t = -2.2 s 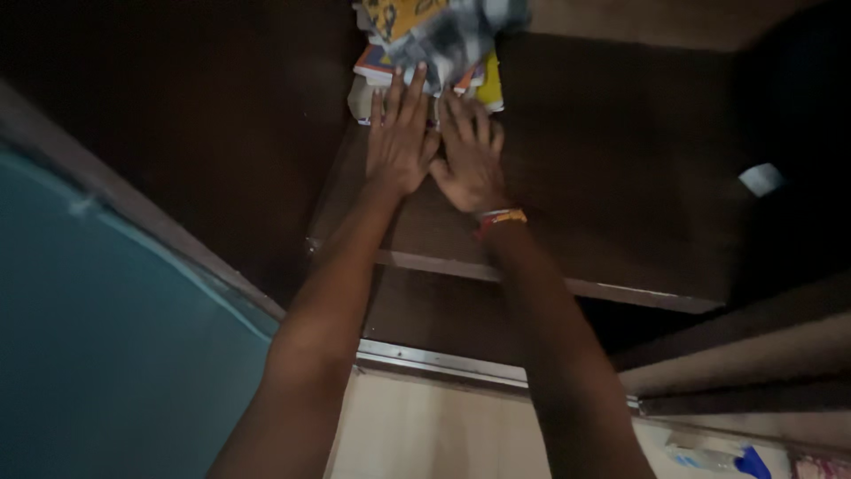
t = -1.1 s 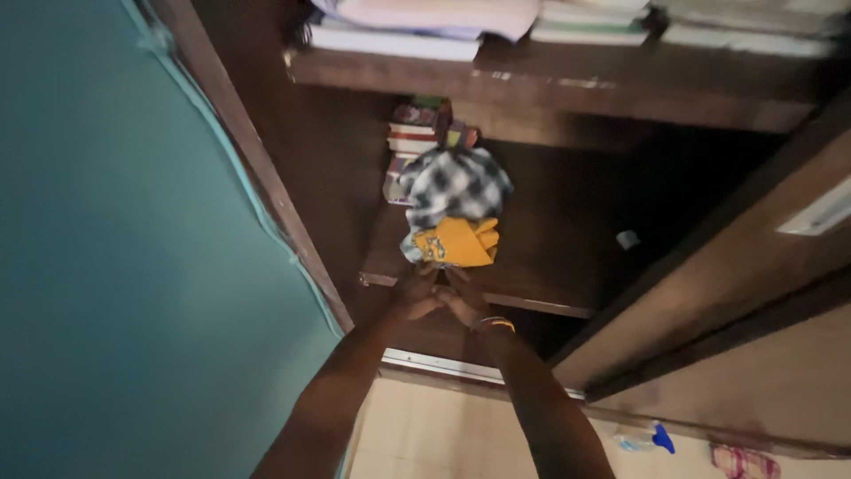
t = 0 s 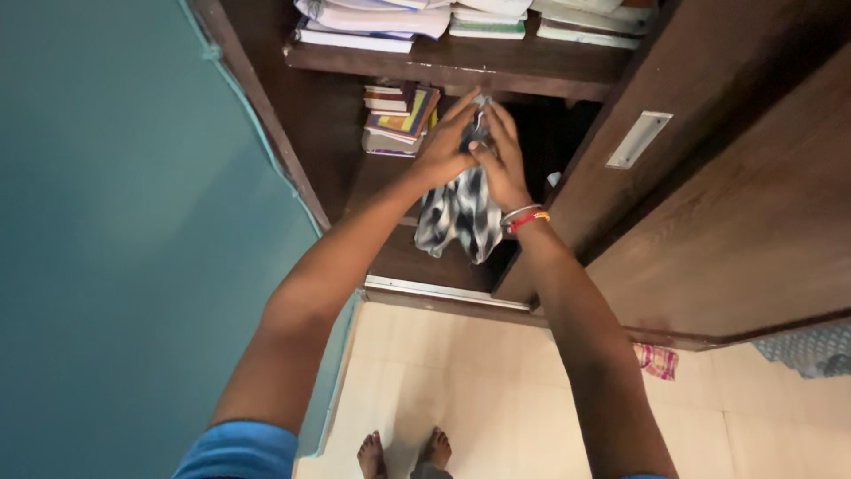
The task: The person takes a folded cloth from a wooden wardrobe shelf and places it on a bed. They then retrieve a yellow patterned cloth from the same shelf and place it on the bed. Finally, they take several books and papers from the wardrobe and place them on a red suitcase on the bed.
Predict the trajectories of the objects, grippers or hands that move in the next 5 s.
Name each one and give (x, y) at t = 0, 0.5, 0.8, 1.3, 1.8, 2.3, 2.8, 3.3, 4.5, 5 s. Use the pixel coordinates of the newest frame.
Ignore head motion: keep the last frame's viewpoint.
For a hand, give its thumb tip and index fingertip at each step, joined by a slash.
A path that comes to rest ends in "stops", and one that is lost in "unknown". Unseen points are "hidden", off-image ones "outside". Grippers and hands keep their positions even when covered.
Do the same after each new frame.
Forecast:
black and white checkered cloth: (460, 200) (476, 226) (489, 257) (534, 358) (614, 450) outside outside outside outside hidden
left hand: (482, 157)/(480, 96) (480, 199)/(480, 149) (475, 231)/(478, 183) (535, 316)/(548, 264) (633, 413)/(644, 356) outside/(764, 466) outside outside outside outside
right hand: (476, 148)/(485, 107) (512, 184)/(516, 151) (549, 220)/(550, 191) (613, 336)/(619, 297) (701, 442)/(709, 401) outside outside outside outside unknown

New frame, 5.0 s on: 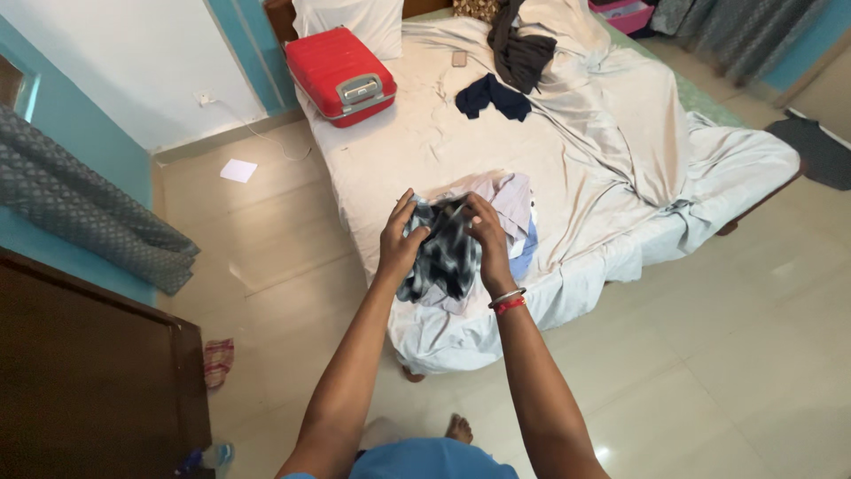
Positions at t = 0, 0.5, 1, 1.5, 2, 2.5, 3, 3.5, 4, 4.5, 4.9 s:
black and white checkered cloth: (443, 250) (462, 235) (488, 193) (496, 164) (497, 158) (509, 179) stops
left hand: (424, 230)/(416, 200) (448, 199)/(443, 175) (473, 152)/(471, 131) (483, 120)/(480, 98) (489, 111)/(484, 91) (476, 118)/(470, 94) (453, 137)/(446, 118) (447, 152)/(441, 132) (443, 160)/(436, 142) (436, 162)/(430, 142) (433, 162)/(424, 142)
right hand: (479, 217)/(469, 196) (508, 190)/(500, 172) (538, 144)/(534, 129) (546, 116)/(544, 102) (545, 104)/(542, 92) (530, 99)/(528, 87) (492, 121)/(487, 111) (482, 137)/(476, 128) (472, 150)/(467, 143) (467, 153)/(461, 144) (464, 153)/(456, 144)

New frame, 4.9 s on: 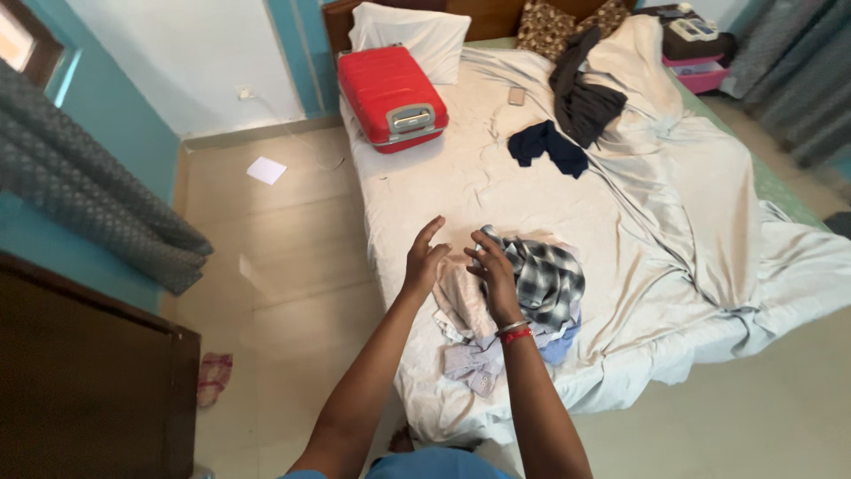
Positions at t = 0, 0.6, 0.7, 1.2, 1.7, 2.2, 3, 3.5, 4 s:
left hand: (447, 246)/(442, 218) (431, 254)/(416, 227) (428, 257)/(411, 230) (371, 292)/(344, 265) (238, 411)/(195, 392) outside outside outside outside
right hand: (484, 252)/(477, 233) (476, 247)/(458, 231) (473, 247)/(453, 232) (424, 266)/(401, 252) (288, 364)/(263, 349) outside outside outside outside

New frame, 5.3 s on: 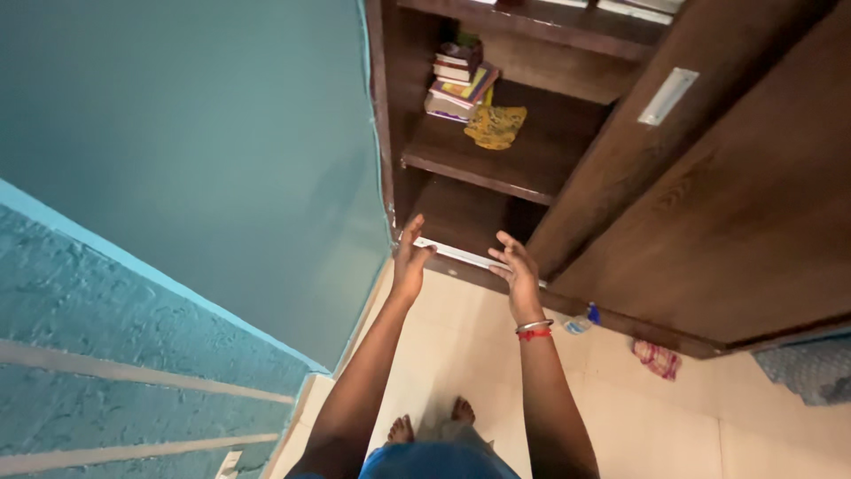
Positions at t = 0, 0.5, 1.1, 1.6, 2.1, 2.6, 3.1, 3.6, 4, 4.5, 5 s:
left hand: (430, 255)/(419, 223) (426, 226)/(418, 198) (438, 202)/(431, 174) (433, 193)/(430, 169) (443, 187)/(441, 165) (458, 174)/(454, 154) (464, 181)/(457, 161) (469, 172)/(463, 149) (471, 153)/(459, 135) (465, 155)/(465, 130) (463, 159)/(465, 141)
right hand: (509, 257)/(502, 240) (506, 228)/(497, 216) (517, 209)/(510, 200) (505, 196)/(501, 188) (505, 195)/(504, 187) (516, 179)/(516, 169) (499, 179)/(501, 165) (494, 175)/(505, 154) (485, 170)/(494, 151) (485, 157)/(487, 154) (471, 150)/(483, 141)

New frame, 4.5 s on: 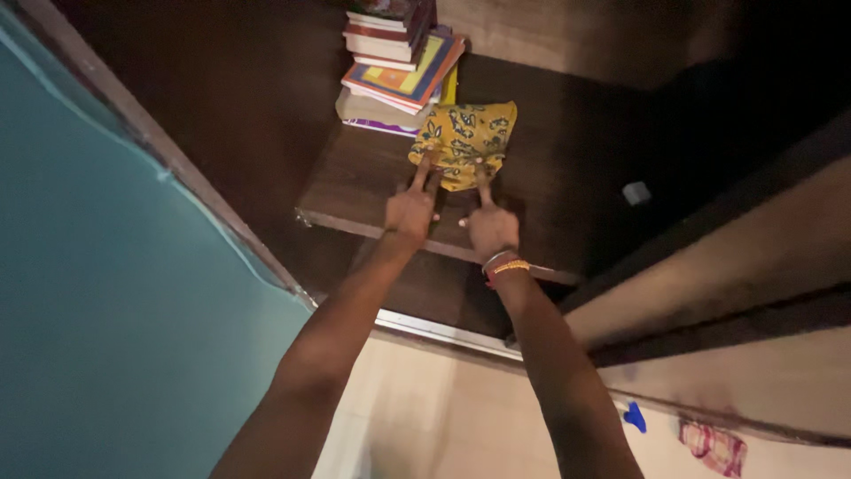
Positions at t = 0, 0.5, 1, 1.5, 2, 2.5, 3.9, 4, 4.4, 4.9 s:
yellow patterned cloth: (464, 142) (461, 147) (468, 190) (506, 304) (599, 405) outside outside outside hidden hidden
left hand: (435, 217)/(434, 168) (432, 218)/(434, 181) (439, 268)/(442, 241) (497, 357)/(506, 322) outside/(615, 426) outside unknown
right hand: (473, 221)/(477, 210) (447, 211)/(470, 188) (463, 258)/(474, 250) (531, 331)/(540, 310) outside outside unknown

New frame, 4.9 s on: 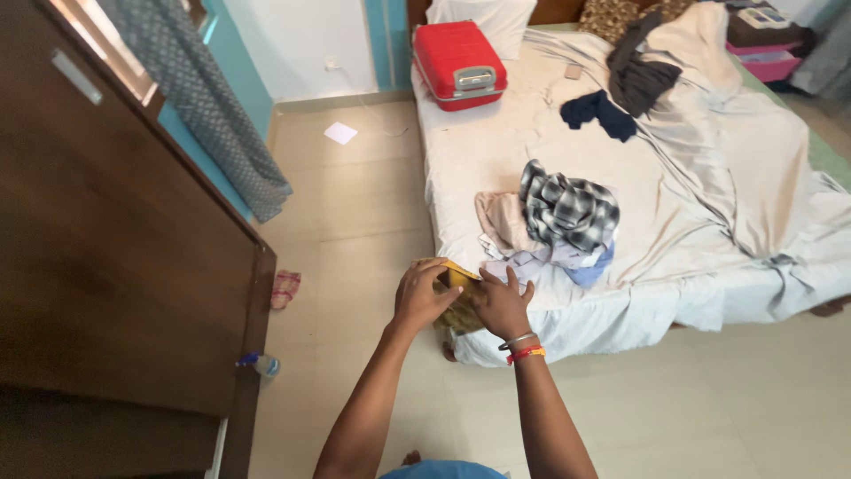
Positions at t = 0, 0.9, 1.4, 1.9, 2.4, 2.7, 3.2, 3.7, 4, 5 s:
yellow patterned cloth: (460, 295) (511, 255) (530, 248) (534, 234) (527, 226) (522, 224) (525, 222) (558, 193) (567, 189) (553, 165)
left hand: (458, 289)/(445, 268) (519, 254)/(504, 220) (537, 248)/(519, 214) (543, 229)/(527, 203) (538, 218)/(529, 192) (533, 217)/(524, 192) (536, 207)/(530, 188) (565, 173)/(556, 160) (572, 172)/(561, 160) (557, 146)/(552, 140)
right hand: (472, 300)/(475, 286) (522, 257)/(532, 245) (538, 243)/(546, 237) (545, 233)/(555, 227) (547, 217)/(553, 216) (544, 219)/(550, 215) (550, 214)/(554, 212) (579, 186)/(579, 185) (584, 183)/(585, 184) (569, 157)/(572, 159)

